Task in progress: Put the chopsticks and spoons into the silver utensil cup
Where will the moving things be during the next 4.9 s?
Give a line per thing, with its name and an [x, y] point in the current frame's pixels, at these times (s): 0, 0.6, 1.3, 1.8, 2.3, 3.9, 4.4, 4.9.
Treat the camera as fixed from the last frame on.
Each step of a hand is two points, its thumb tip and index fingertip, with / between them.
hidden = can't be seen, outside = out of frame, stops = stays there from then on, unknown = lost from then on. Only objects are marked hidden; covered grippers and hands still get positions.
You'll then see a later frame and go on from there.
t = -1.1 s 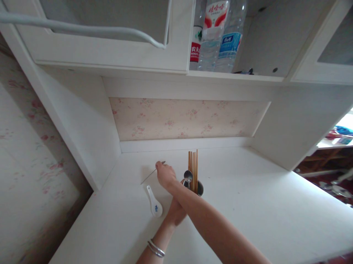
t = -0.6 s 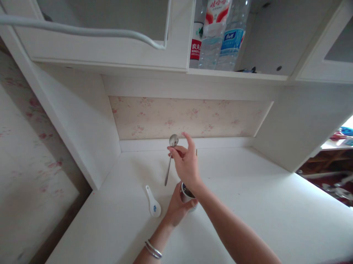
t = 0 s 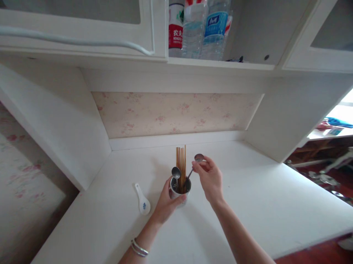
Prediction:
long metal spoon: [192, 170] [189, 173] [190, 172] [190, 172] [190, 172] [201, 163] hidden hidden
white ceramic soup spoon: [143, 201] [143, 201] [145, 203] [146, 205] [169, 168] [193, 175] hidden hidden
silver utensil cup: [180, 191] [180, 191] [183, 192] [184, 191] [184, 189] [188, 181] hidden hidden
left hand: [186, 196]/[178, 175] [187, 195]/[180, 175] [163, 194]/[164, 184] [149, 199]/[147, 205] [169, 164]/[165, 164] unknown
right hand: [194, 161]/[200, 156] [186, 178]/[187, 171] [184, 188]/[181, 175] [184, 189]/[180, 175] [186, 193]/[181, 175] [184, 185]/[189, 171] unknown

